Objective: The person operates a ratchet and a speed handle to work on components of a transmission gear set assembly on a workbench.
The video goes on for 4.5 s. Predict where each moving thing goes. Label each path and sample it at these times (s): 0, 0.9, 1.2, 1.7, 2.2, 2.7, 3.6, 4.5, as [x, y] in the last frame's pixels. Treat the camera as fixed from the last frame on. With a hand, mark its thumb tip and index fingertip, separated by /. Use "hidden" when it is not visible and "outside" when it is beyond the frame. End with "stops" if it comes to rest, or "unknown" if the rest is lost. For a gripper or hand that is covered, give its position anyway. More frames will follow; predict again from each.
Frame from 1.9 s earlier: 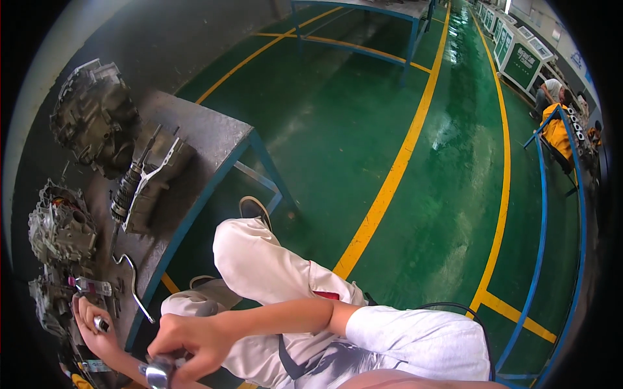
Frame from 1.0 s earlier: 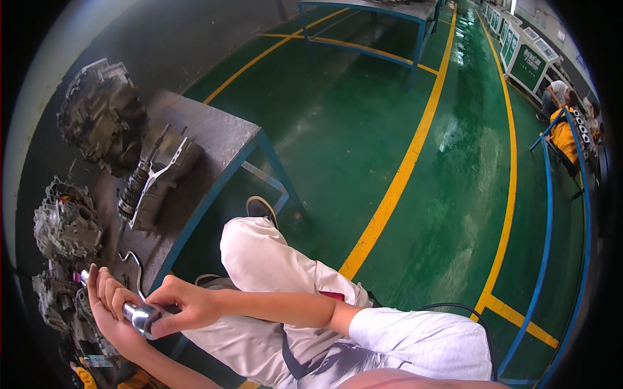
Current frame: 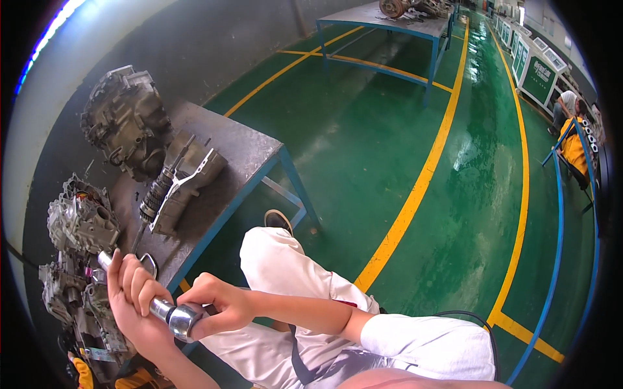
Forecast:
chrome ratchet wrench with black grip: [189, 319] [211, 324] [195, 294] [199, 289] [187, 291] [193, 312] [217, 322] [247, 348]
chrome extension bar with socket: [134, 285] [129, 269] [144, 269] [146, 269] [145, 266] [136, 281] [128, 306] [114, 284]
left hand: [109, 255]/[120, 285] [111, 240]/[113, 267] [122, 239]/[127, 272] [125, 242]/[132, 272] [129, 240]/[132, 268] [114, 245]/[119, 277] [86, 277]/[120, 313] [80, 265]/[94, 291]
right hand: [194, 338]/[188, 321] [217, 341]/[200, 321] [196, 305]/[196, 302] [210, 304]/[184, 286] [189, 294]/[190, 300] [196, 326]/[184, 314] [236, 280]/[225, 339] [253, 370]/[227, 359]

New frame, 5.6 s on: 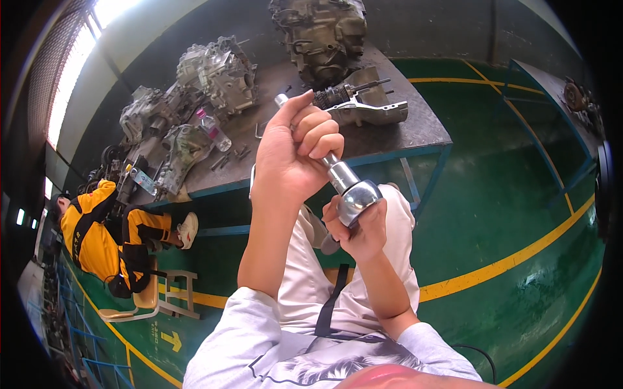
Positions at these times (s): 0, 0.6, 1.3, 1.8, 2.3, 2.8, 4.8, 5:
chrome ratchet wrench with black grip: [356, 206] [361, 212] [307, 291] [303, 261] [322, 300] [307, 296] [408, 230] [371, 257]
chrome extension bar with socket: [316, 143] [301, 143] [273, 193] [295, 216] [312, 243] [291, 243] hidden hidden
left hand: [306, 95]/[289, 128] [269, 92]/[274, 147] [251, 154]/[262, 188] [289, 131]/[290, 163] [274, 163]/[290, 204] [241, 148]/[241, 187] unknown
right hand: [379, 211]/[330, 206] [405, 191]/[346, 209] [362, 313]/[315, 294] [296, 263]/[303, 235] [363, 330]/[321, 299] [313, 314]/[296, 287] [438, 219]/[403, 225] [406, 255]/[380, 261]

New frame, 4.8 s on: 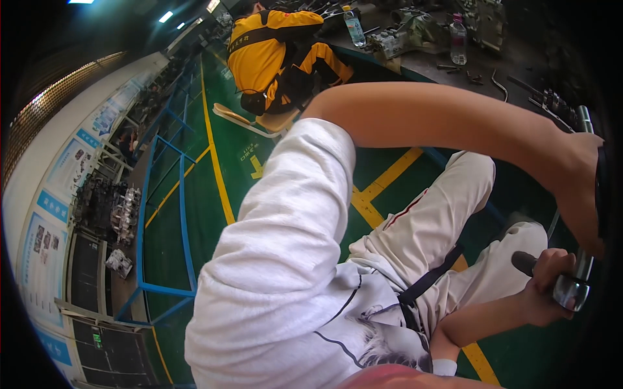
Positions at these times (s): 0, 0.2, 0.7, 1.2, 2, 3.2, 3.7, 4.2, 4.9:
chrome ratchet wrench with black grip: [555, 283] [553, 277] [546, 274] [526, 260] [514, 226] [473, 284] [484, 293] [500, 298] [521, 291]
chrome extension bar with socket: hidden hidden [599, 223] [581, 189] [551, 138] [567, 266] [572, 250] [579, 231] [594, 212]
right hand: [569, 299]/[559, 275] [570, 301]/[551, 286] [556, 326]/[540, 273] [552, 311]/[524, 264] [529, 250]/[506, 222] [471, 238]/[476, 262] [492, 259]/[493, 255] [490, 307]/[486, 288] [523, 311]/[512, 277]

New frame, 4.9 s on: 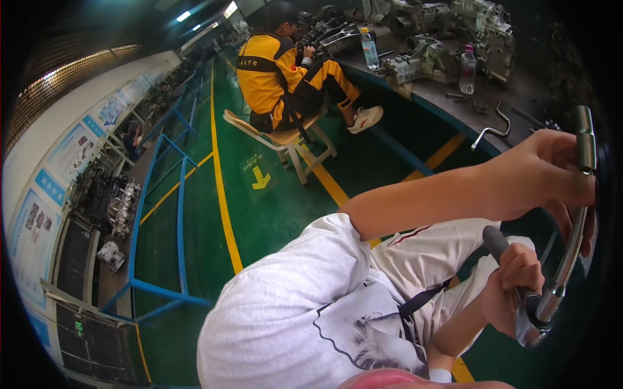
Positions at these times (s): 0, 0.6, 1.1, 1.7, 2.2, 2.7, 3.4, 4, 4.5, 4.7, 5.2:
chrome ratchet wrench with black grip: [518, 297] [516, 261] [502, 277] [509, 246] [517, 233] [502, 219] [485, 220] [516, 239] [517, 231] [508, 239] [503, 211]
chrome extension bar with socket: [580, 219] [560, 193] [559, 204] [541, 173] [549, 163] [533, 163] [515, 151] [534, 152] [520, 158] [531, 144] [517, 156]
left hand: [591, 190]/[594, 186] [580, 124]/[565, 141] [576, 130]/[554, 159] [560, 115]/[554, 134] [541, 85]/[535, 123] [521, 90]/[517, 115] [533, 94]/[526, 107] [517, 94]/[511, 122] [519, 96]/[515, 116] [531, 105]/[518, 132] [517, 117]/[528, 130]
right hand: [520, 313]/[509, 286] [525, 279]/[510, 245] [532, 302]/[491, 275] [512, 249]/[507, 219] [549, 251]/[507, 236] [538, 239]/[491, 223] [479, 212]/[487, 206] [560, 228]/[527, 246] [534, 239]/[512, 217] [546, 220]/[522, 241] [496, 209]/[506, 207]

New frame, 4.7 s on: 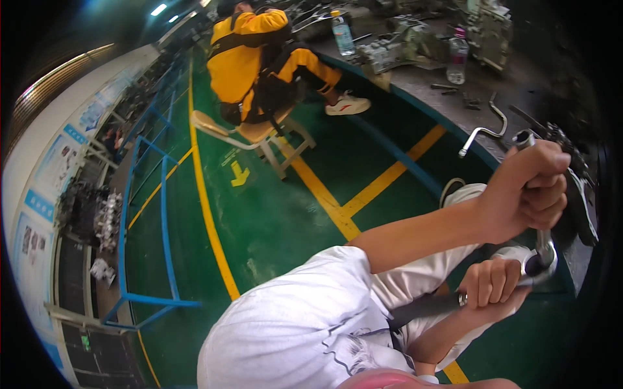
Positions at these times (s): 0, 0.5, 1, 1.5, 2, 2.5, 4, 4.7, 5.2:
chrome ratchet wrench with black grip: [487, 290] [487, 255] [494, 263] [489, 249] [511, 255] [505, 268] [507, 266] [466, 258] [453, 271]
chrome extension bar with socket: [537, 199] [514, 187] [530, 183] [497, 186] [514, 187] [533, 197] [495, 197] [446, 189] [425, 202]
left hand: [549, 142]/[523, 177] [520, 135]/[532, 155] [501, 125]/[528, 176] [507, 136]/[497, 158] [509, 131]/[513, 146] [521, 114]/[520, 157] [509, 191]/[498, 186] [468, 162]/[440, 176] [429, 245]/[437, 237]
right hand: [535, 276]/[503, 292] [477, 257]/[492, 245] [541, 257]/[502, 271] [483, 252]/[485, 248] [526, 271]/[498, 239] [541, 262]/[502, 279] [538, 259]/[494, 275] [494, 256]/[455, 236] [469, 263]/[448, 274]

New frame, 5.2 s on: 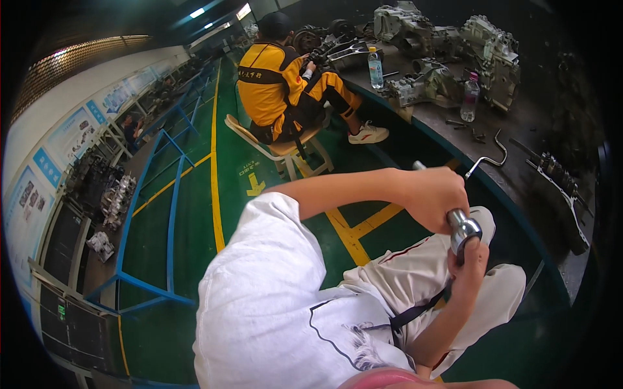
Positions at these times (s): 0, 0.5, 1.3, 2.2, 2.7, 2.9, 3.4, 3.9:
chrome ratchet wrench with black grip: [462, 248] [428, 269] [410, 289] [479, 262] [467, 234] [464, 234] [481, 238] [474, 244]
chrome extension bar with socket: [441, 194] [437, 187] [440, 199] [473, 233] [447, 177] [451, 175] [476, 192] [470, 174]
left hand: [443, 229]/[449, 223] [471, 218]/[450, 211] [470, 247]/[449, 238] [456, 258]/[454, 240] [474, 230]/[467, 199] [480, 227]/[477, 197] [485, 215]/[472, 207] [477, 197]/[479, 185]
right hand: [476, 236]/[458, 256] [469, 272]/[423, 273] [467, 296]/[415, 297] [492, 259]/[472, 239] [495, 218]/[470, 234] [495, 224]/[464, 236] [503, 224]/[472, 237] [507, 224]/[487, 246]

